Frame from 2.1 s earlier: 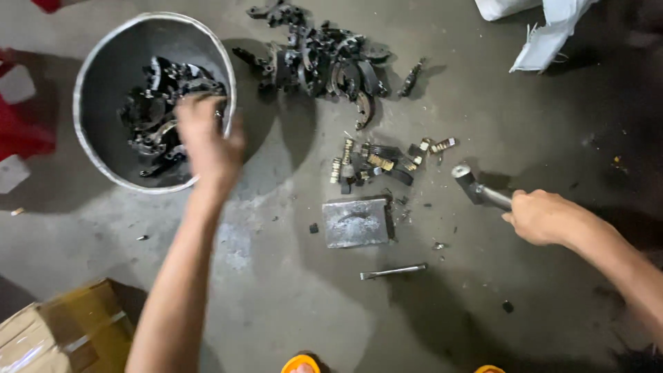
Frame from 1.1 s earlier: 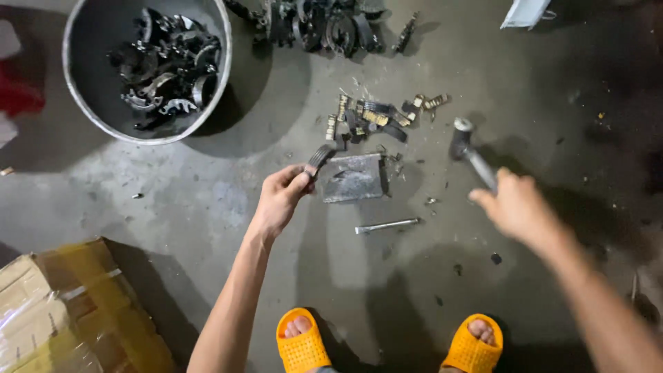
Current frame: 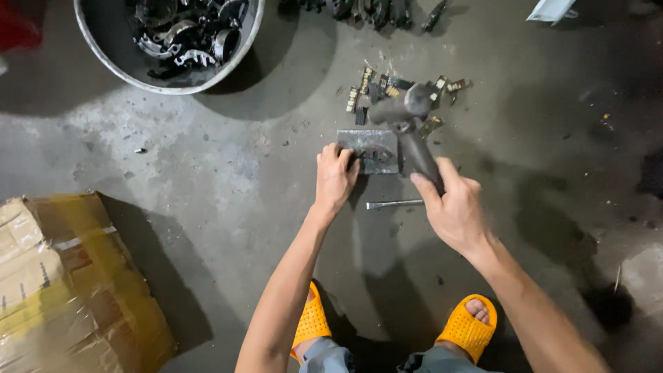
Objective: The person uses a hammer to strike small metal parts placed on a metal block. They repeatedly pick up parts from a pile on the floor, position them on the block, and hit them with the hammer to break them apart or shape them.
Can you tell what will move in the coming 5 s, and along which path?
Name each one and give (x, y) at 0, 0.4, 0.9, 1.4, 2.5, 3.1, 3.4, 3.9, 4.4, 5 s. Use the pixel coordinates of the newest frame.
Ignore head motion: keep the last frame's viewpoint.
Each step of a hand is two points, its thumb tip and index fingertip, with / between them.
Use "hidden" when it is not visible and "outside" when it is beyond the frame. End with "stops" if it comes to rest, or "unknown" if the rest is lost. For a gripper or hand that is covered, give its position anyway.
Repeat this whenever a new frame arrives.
metal hammer: (410, 133) (394, 125) (423, 131) (429, 138) (408, 159) (418, 140) (394, 157) (397, 151) (403, 139) (415, 138)
left hand: (360, 163)/(353, 155) (362, 167)/(353, 164) (362, 169)/(351, 169) (360, 170)/(350, 170) (367, 177)/(358, 160) (364, 170)/(358, 162) (367, 170)/(360, 165) (364, 171)/(358, 166) (362, 175)/(357, 170) (358, 175)/(353, 170)
right hand: (416, 175)/(427, 176) (406, 169)/(416, 167) (420, 180)/(435, 177) (420, 177)/(431, 178) (412, 196)/(420, 204) (416, 183)/(427, 192) (396, 194)/(411, 195) (396, 188)/(411, 189) (402, 178)/(415, 183) (416, 183)/(426, 194)

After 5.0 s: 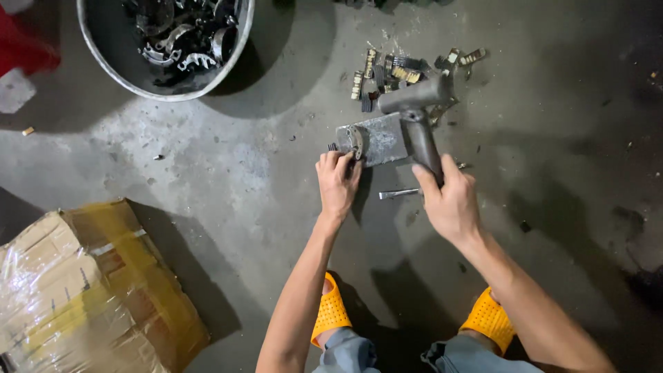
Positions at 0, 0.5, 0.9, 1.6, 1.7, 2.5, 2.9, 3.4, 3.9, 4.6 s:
metal hammer: (416, 120) (426, 135) (430, 147) (487, 156) (488, 158) (515, 154) (527, 161) (512, 164) (503, 168) (495, 128)
steel chisel: (401, 193) (401, 193) (401, 193) (401, 193) (393, 193) (416, 109) (419, 116) (419, 119) (421, 120) (427, 115)
curved metal brake shoe: (356, 142) (351, 142) (350, 142) (396, 138) (396, 138) hidden hidden hidden hidden hidden
left hand: (361, 162)/(355, 157) (360, 160)/(350, 156) (356, 163)/(348, 158) (407, 181)/(404, 179) (404, 198)/(405, 192) (435, 114)/(435, 105) (425, 118)/(435, 114) (428, 119)/(435, 116) (430, 120)/(436, 116) (431, 127)/(435, 122)
right hand: (419, 169)/(431, 180) (427, 178)/(431, 192) (431, 182)/(433, 197) (479, 193)/(481, 209) (479, 194)/(482, 210) (488, 187)/(494, 194) (511, 167)/(509, 174) (500, 170)/(493, 178) (493, 174)/(485, 183) (486, 139)/(490, 129)

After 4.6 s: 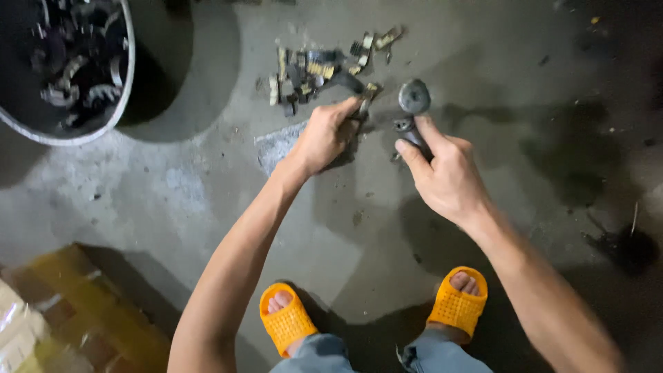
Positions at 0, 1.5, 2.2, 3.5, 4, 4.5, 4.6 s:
metal hammer: (408, 126) (420, 168) (453, 163) (427, 139) (398, 118) (395, 122) (391, 124)
steel chisel: (365, 106) (362, 136) (378, 138) (350, 222) stops
curved metal brake shoe: hidden hidden hidden (348, 142) (340, 155) (336, 134) (345, 125)
left hand: (357, 126)/(358, 121) (364, 147)/(362, 147) (364, 145)/(371, 143) (341, 168)/(338, 150) (331, 159)/(333, 154) (331, 160)/(330, 150) (343, 139)/(340, 134)
right hand: (400, 141)/(405, 128) (417, 179)/(414, 167) (446, 176)/(444, 160) (421, 161)/(431, 138) (404, 140)/(411, 117) (405, 148)/(414, 120) (403, 152)/(409, 124)

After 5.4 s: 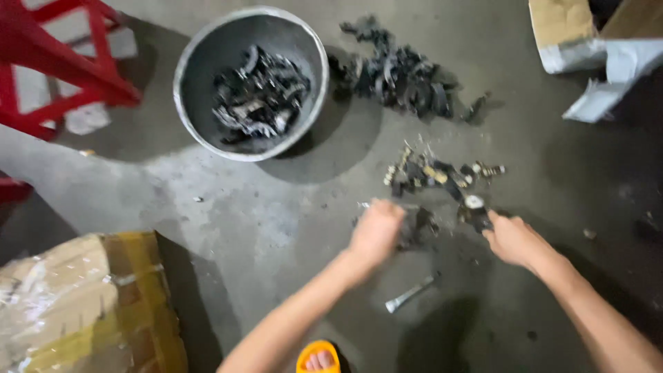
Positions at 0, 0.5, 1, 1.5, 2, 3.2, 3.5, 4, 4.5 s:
metal hammer: (478, 214) (460, 203) (471, 202) (471, 198) (475, 199) (471, 209) (435, 194) (443, 183) (435, 186)
curved metal brake shoe: (408, 223) (416, 210) hidden hidden hidden hidden hidden hidden hidden
curved metal brake shoe: hidden hidden (363, 64) (372, 58) (400, 144) (395, 200) (395, 203) stops
left hand: (391, 227)/(394, 223) (418, 223)/(415, 220) (292, 139)/(275, 103) (385, 94)/(377, 78) (383, 147)/(391, 153) (397, 222)/(389, 217) (398, 223)/(390, 218) stops
right hand: (491, 234)/(493, 227) (478, 224)/(478, 206) (485, 224)/(486, 206) (489, 217)/(487, 198) (490, 222)/(490, 202) (448, 228)/(455, 228) (427, 224)/(441, 225) (436, 214)/(445, 218) (429, 211)/(440, 213)

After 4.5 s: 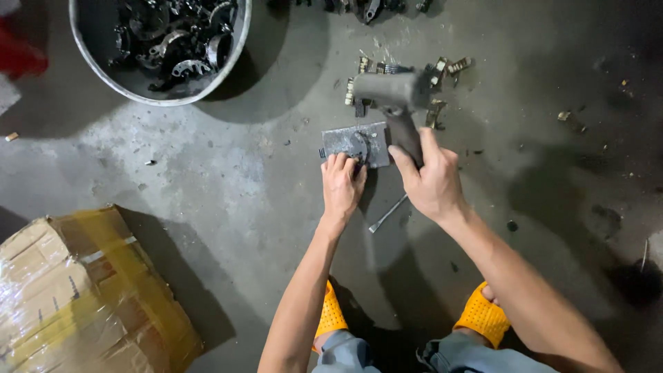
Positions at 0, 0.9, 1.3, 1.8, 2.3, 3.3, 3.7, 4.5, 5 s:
metal hammer: (397, 114) (404, 128) (405, 132) (404, 146) (394, 134) (383, 153) (471, 141) (476, 139) (476, 139)
steel chisel: (391, 212) (391, 212) (391, 212) (391, 212) (391, 212) (391, 212) (391, 212) (382, 204) (358, 192)
curved metal brake shoe: (363, 147) (358, 141) (350, 144) (355, 154) (354, 151) (357, 168) (358, 170) (415, 140) (374, 149)
left hand: (366, 169)/(359, 165) (365, 164)/(357, 162) (354, 162)/(349, 158) (343, 157)/(341, 168) (348, 162)/(339, 157) (349, 170)/(343, 160) (346, 169)/(345, 162) (373, 221)/(382, 205) (359, 208)/(361, 193)
right hand: (393, 144)/(405, 144) (392, 155)/(405, 155) (403, 168)/(417, 174) (405, 177)/(418, 187) (392, 162)/(402, 153) (393, 185)/(404, 184) (474, 174)/(490, 159) (396, 152)/(411, 142) (441, 152)/(445, 145)

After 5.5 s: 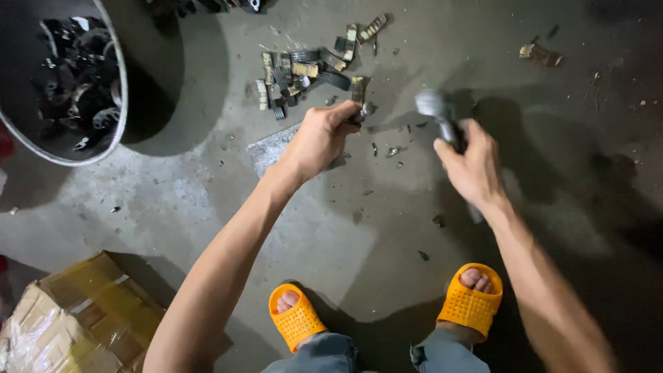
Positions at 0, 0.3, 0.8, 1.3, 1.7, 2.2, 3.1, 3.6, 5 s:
metal hammer: (443, 122) (472, 161) (448, 165) (436, 123) (423, 128) (412, 118) (434, 139) (414, 150) (438, 111)
steel chisel: (359, 113) (361, 117) (360, 116) (372, 115) (367, 117) (357, 123) (338, 114) (349, 124) (229, 141)
left hand: (362, 129)/(359, 124) (353, 129)/(355, 129) (353, 127)/(353, 129) (360, 124)/(366, 123) (356, 123)/(364, 124) (350, 133)/(352, 133) (344, 127)/(342, 125) (343, 134)/(347, 134) (252, 140)/(245, 140)
right hand: (436, 146)/(447, 139) (447, 169)/(454, 185) (433, 179)/(438, 189) (425, 138)/(424, 135) (412, 143)/(421, 132) (406, 134)/(400, 116) (423, 155)/(429, 135) (413, 169)/(415, 146) (329, 121)/(329, 108)

